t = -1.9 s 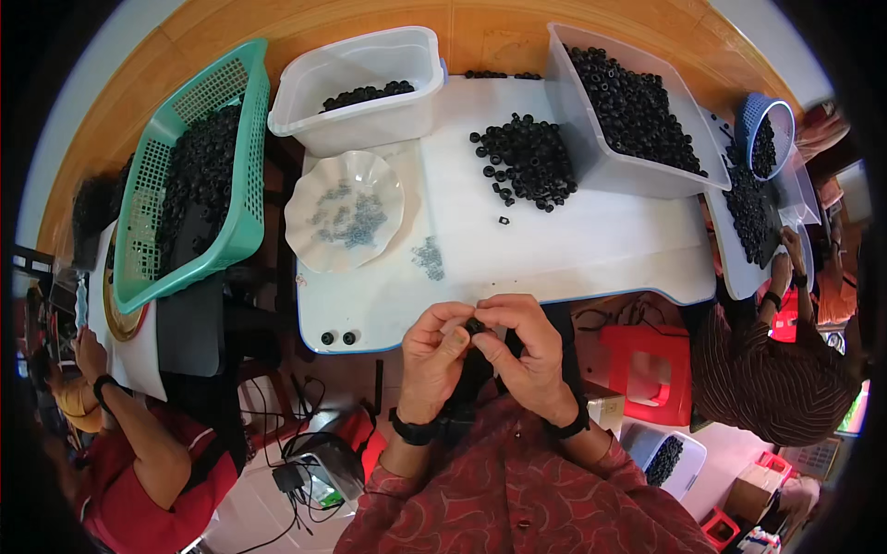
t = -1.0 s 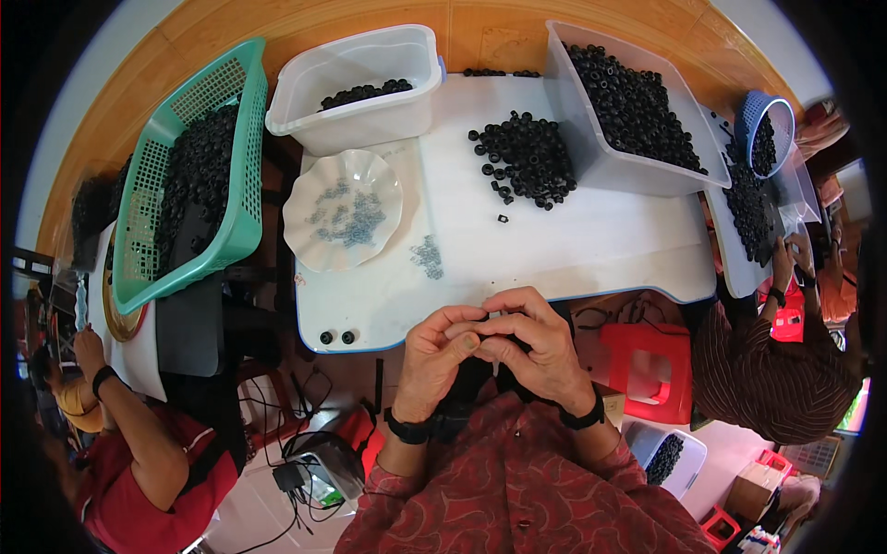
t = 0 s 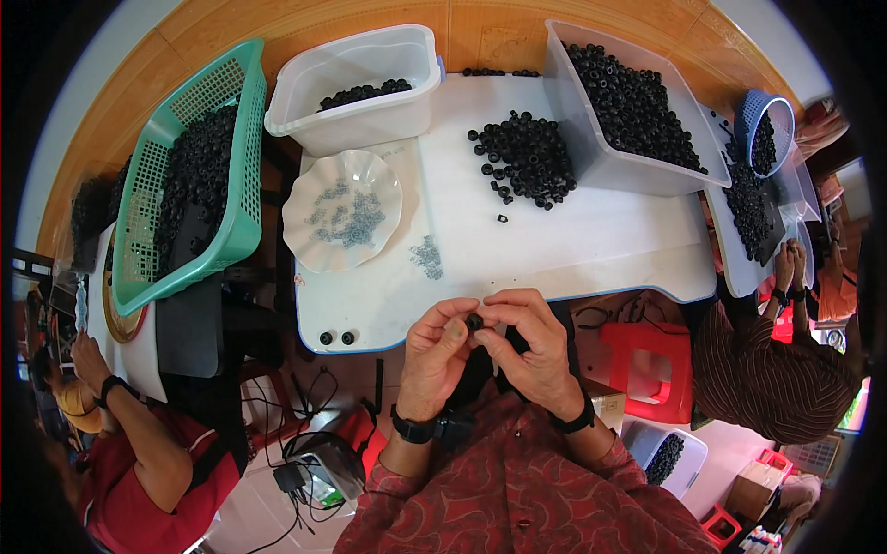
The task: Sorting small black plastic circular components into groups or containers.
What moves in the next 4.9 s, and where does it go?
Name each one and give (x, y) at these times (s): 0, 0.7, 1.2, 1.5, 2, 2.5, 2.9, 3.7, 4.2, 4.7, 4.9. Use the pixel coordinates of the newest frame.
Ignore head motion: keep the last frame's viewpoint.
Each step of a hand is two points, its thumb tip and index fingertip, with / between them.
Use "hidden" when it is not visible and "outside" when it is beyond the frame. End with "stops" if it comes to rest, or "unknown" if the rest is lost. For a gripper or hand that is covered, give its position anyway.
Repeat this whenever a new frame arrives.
left hand: (458, 322)/(472, 302) (473, 323)/(487, 305) (469, 325)/(484, 306) (470, 325)/(485, 306) (462, 330)/(483, 313) (461, 327)/(481, 316) (463, 335)/(476, 322) (491, 345)/(487, 313) (493, 343)/(485, 307) (487, 345)/(481, 320) (483, 345)/(480, 322)
right hand: (485, 334)/(488, 313) (490, 330)/(491, 312) (491, 329)/(490, 312) (491, 332)/(489, 316) (469, 352)/(480, 297) (445, 349)/(467, 292) (477, 347)/(468, 327) (498, 333)/(492, 319) (497, 337)/(493, 323) (498, 338)/(495, 325) (500, 339)/(495, 330)

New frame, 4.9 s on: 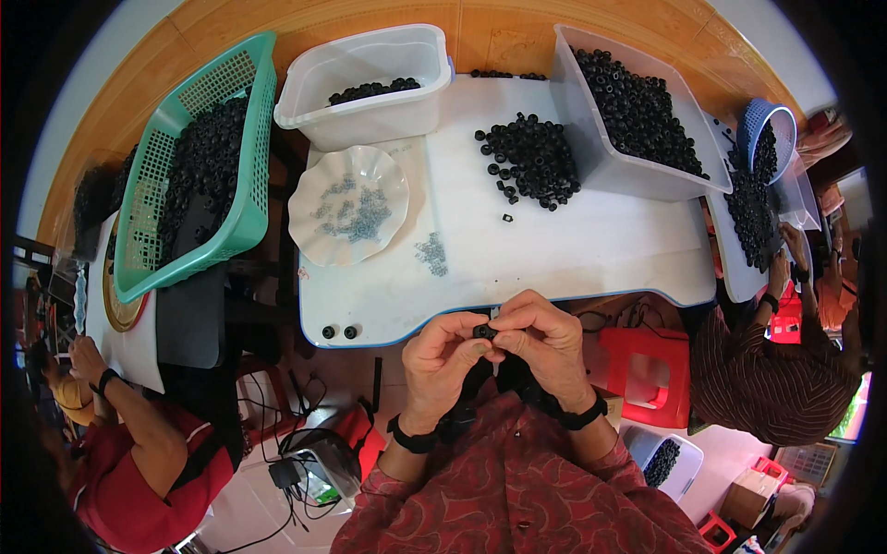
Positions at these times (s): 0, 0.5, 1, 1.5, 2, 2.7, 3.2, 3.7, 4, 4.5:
black plastic ring: (482, 332) (482, 329) (481, 328) (482, 331) (485, 335) (486, 339) (489, 329) (488, 325) (466, 307) (469, 303)
left hand: (484, 341)/(482, 318) (486, 340)/(479, 319) (480, 338)/(482, 315) (477, 335)/(476, 301) (486, 360)/(484, 302) (490, 364)/(486, 310) (488, 360)/(480, 300) (486, 339)/(480, 296) (460, 313)/(464, 291) (452, 302)/(466, 292)
right hand: (501, 335)/(496, 326) (497, 333)/(495, 321) (494, 336)/(499, 326) (486, 349)/(485, 314) (483, 349)/(482, 318) (481, 346)/(486, 326) (484, 341)/(488, 313) (490, 334)/(491, 308) (485, 333)/(492, 298) (492, 324)/(491, 308)

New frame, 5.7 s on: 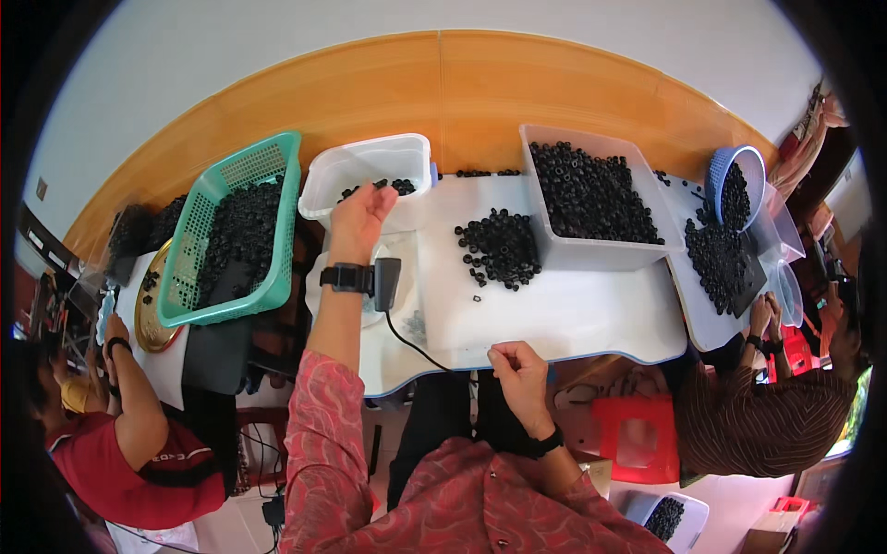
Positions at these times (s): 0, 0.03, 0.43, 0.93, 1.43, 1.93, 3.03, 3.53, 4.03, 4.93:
black plastic ring: hidden hidden hidden hidden hidden hidden (477, 273) (479, 304) (493, 305) (456, 325)
left hand: (368, 185)/(375, 188) (364, 182)/(371, 185) (473, 303)/(472, 296) (483, 312)/(475, 305) (470, 348)/(472, 348) (448, 350)/(454, 353) (445, 354)/(451, 351) (439, 359)/(444, 357) (408, 340)/(409, 327) (400, 340)/(396, 338)
right hand: (492, 354)/(495, 352) (492, 353)/(495, 351) (498, 342)/(501, 340) (496, 345)/(500, 340) (482, 359)/(483, 346) (458, 363)/(458, 352) (499, 302)/(485, 277) (491, 308)/(480, 294) (496, 312)/(500, 302) (462, 331)/(458, 317)

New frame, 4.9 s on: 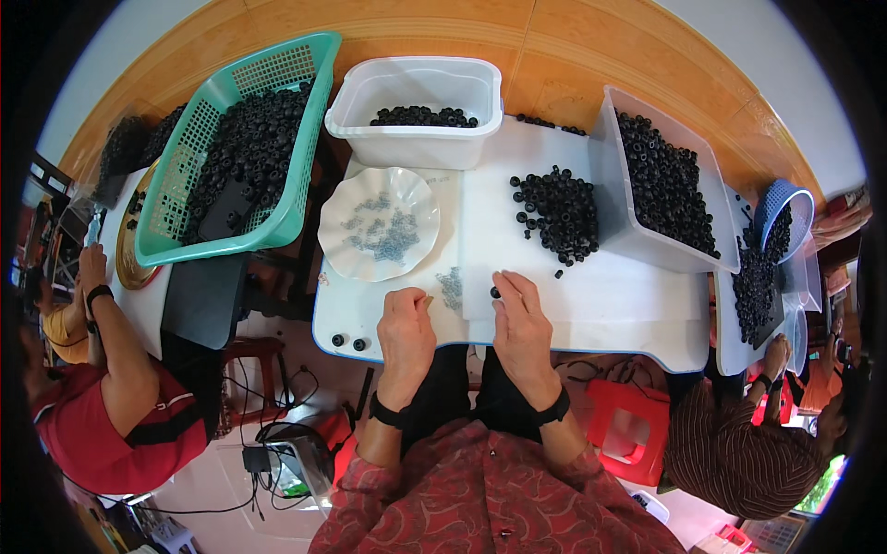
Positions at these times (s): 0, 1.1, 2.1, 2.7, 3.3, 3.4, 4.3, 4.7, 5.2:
black plastic ring: (495, 292) (492, 301) (484, 324) (489, 332) (489, 352) (488, 357) (479, 339) (478, 335) (470, 334)
small translucent blue washer: hidden (487, 320) (506, 333) (498, 334) hidden hidden hidden hidden hidden
left hand: (424, 298)/(419, 295) (480, 319)/(479, 307) (476, 330)/(485, 310) (476, 337)/(488, 321) (481, 353)/(490, 340) (480, 358)/(491, 346) (470, 338)/(484, 328) (469, 338)/(481, 322) (458, 337)/(469, 322)
right hand: (500, 301)/(500, 284) (501, 333)/(502, 328) (517, 339)/(522, 333) (510, 341)/(509, 332) (503, 352)/(506, 348) (500, 357)/(506, 354) (491, 343)/(494, 341) (498, 326)/(499, 322) (527, 289)/(530, 279)

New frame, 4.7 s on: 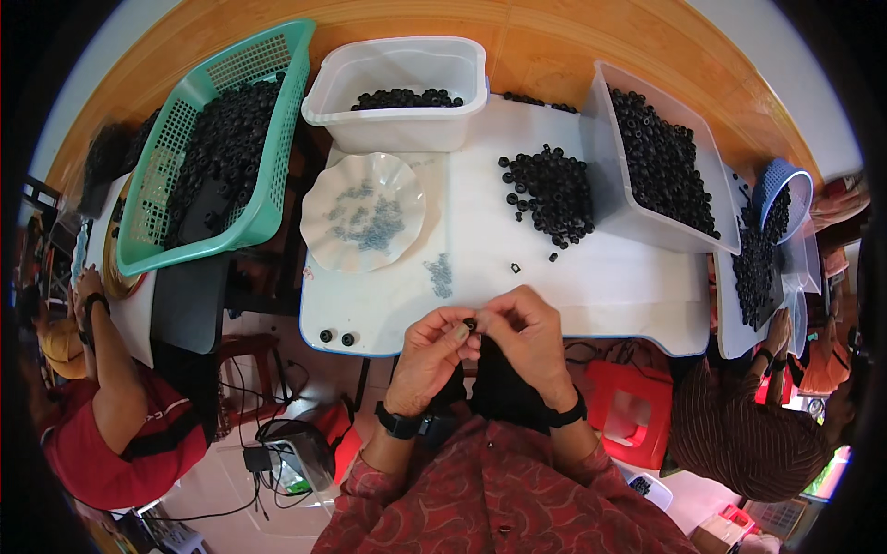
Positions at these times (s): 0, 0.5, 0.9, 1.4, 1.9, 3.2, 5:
small black plastic insert: (514, 267) (513, 269) (496, 305) (503, 303) (490, 299) (500, 319) (483, 333)
right hand: (490, 314)/(491, 311) (520, 274)/(522, 264) (502, 313)/(502, 299) (508, 309)/(507, 296) (496, 303)/(491, 291) (506, 324)/(501, 310) (489, 337)/(484, 323)

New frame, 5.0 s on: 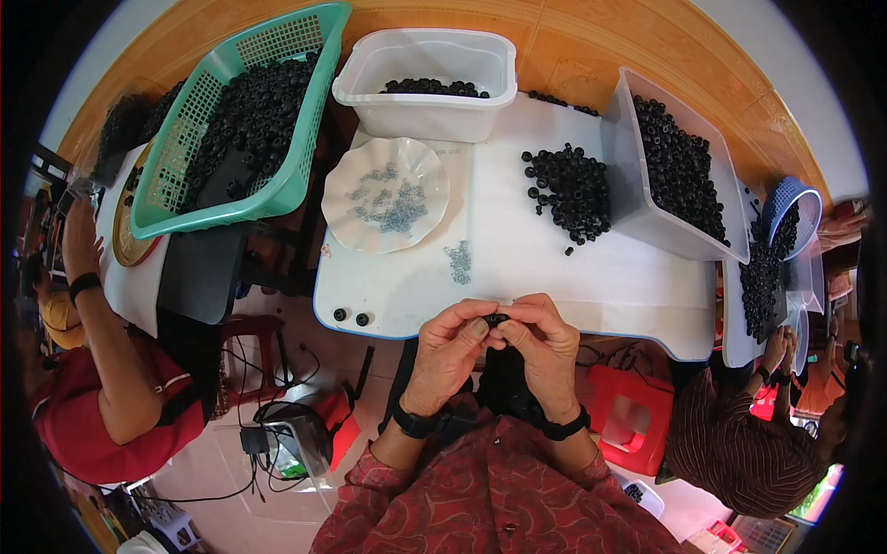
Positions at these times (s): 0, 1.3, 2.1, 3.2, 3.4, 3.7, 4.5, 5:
black plastic ring: (491, 321) (491, 321) (487, 326) (469, 322) (466, 325) (476, 327) stops
left hand: (479, 324)/(491, 303) (479, 326)/(487, 309) (478, 324)/(485, 307) (457, 322)/(472, 304) (450, 323)/(471, 305) (460, 330)/(481, 311) (469, 332)/(480, 317) (471, 336)/(485, 316)
right hand: (506, 324)/(502, 310) (503, 326)/(504, 312) (495, 329)/(495, 321) (489, 337)/(493, 317) (489, 338)/(500, 310) (441, 357)/(480, 303) (451, 336)/(474, 301) (450, 337)/(473, 301)

